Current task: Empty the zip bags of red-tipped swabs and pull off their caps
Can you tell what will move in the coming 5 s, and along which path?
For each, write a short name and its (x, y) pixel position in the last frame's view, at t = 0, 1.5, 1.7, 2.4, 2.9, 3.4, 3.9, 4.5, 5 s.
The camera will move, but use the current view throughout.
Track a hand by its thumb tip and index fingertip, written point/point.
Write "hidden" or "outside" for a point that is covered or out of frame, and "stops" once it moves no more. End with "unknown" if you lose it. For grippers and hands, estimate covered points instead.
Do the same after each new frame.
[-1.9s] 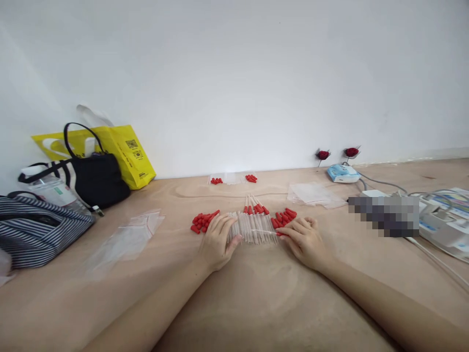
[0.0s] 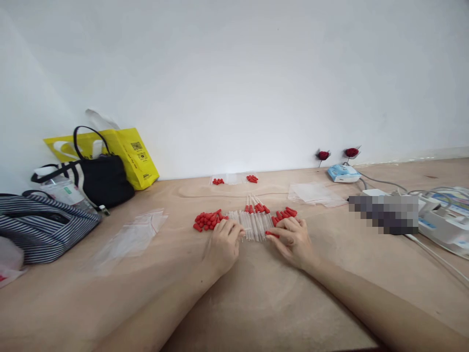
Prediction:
clear swab tube: (261, 202) (261, 202) (260, 202) (245, 233) (245, 238) (246, 239) (247, 237) (244, 216) (257, 220)
red swab cap: (267, 210) (267, 210) (266, 209) (258, 232) (257, 238) (259, 238) (263, 236) (286, 206) (286, 209)
left hand: (242, 232)/(245, 234) (234, 230)/(236, 231) (234, 230)/(237, 231) (247, 236)/(250, 234) (247, 239)/(249, 240) (247, 239)/(250, 239) (247, 238)/(247, 239) (245, 217)/(247, 222) (260, 221)/(260, 219)
right hand: (272, 235)/(269, 234) (266, 207)/(270, 211) (268, 206)/(271, 211) (266, 234)/(263, 233) (262, 238)/(261, 237) (265, 239)/(263, 241) (267, 239)/(263, 240) (285, 208)/(285, 207) (285, 211)/(284, 211)

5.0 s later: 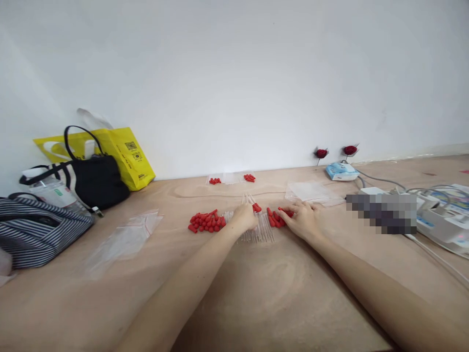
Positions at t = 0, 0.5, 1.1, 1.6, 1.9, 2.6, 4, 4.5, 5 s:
red swab cap: (282, 209) (281, 199) hidden hidden hidden hidden hidden hidden hidden
clear swab tube: (253, 202) (253, 202) (253, 202) (253, 201) (251, 223) (247, 232) (252, 210) (256, 217) hidden
red swab cap: (259, 208) (259, 208) (259, 208) (260, 208) (268, 225) (262, 234) (285, 196) (281, 201) hidden
left hand: (257, 221)/(256, 220) (246, 238)/(248, 233) (235, 243)/(238, 244) (235, 242)/(238, 243) (243, 232)/(246, 221) (252, 232)/(253, 235) (258, 217)/(259, 212) (259, 221)/(260, 212) (232, 238)/(236, 239)
right hand: (281, 211)/(281, 211) (275, 201)/(279, 205) (253, 205)/(260, 210) (263, 203)/(265, 208) (273, 225)/(273, 226) (267, 234)/(264, 233) (282, 198)/(283, 202) (276, 203)/(280, 207) (261, 203)/(266, 207)

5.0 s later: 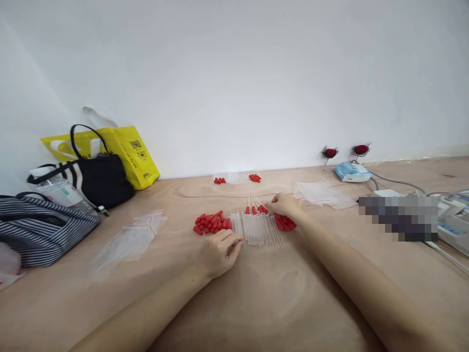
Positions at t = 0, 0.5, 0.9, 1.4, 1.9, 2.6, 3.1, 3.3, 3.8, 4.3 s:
clear swab tube: (259, 201) (259, 201) (255, 225) (253, 237) (254, 240) (237, 221) (240, 216) (241, 217) (241, 219) hidden
red swab cap: (265, 209) (265, 205) (272, 228) (269, 239) (267, 242) (279, 220) (285, 199) (283, 201) hidden hidden
left hand: (238, 241)/(242, 242) (237, 242)/(241, 244) (247, 241)/(256, 234) (256, 238)/(259, 237) (257, 240)/(258, 242) (236, 223)/(242, 222) (240, 217)/(239, 215) (239, 221)/(240, 212) (241, 220)/(242, 210) (241, 246)/(243, 248)
right hand: (267, 204)/(272, 208) (265, 202)/(270, 207) (277, 229)/(282, 233) (270, 240)/(269, 235) (274, 243)/(271, 243) (283, 224)/(280, 222) (282, 200)/(285, 207) (277, 205)/(282, 209) (273, 205)/(283, 208) (258, 209)/(263, 210)

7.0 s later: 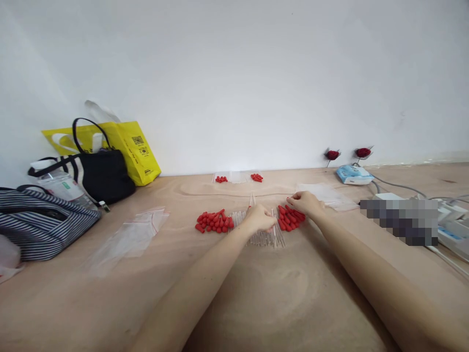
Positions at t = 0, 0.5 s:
left hand: (273, 224)/(274, 229) (276, 222)/(277, 215)

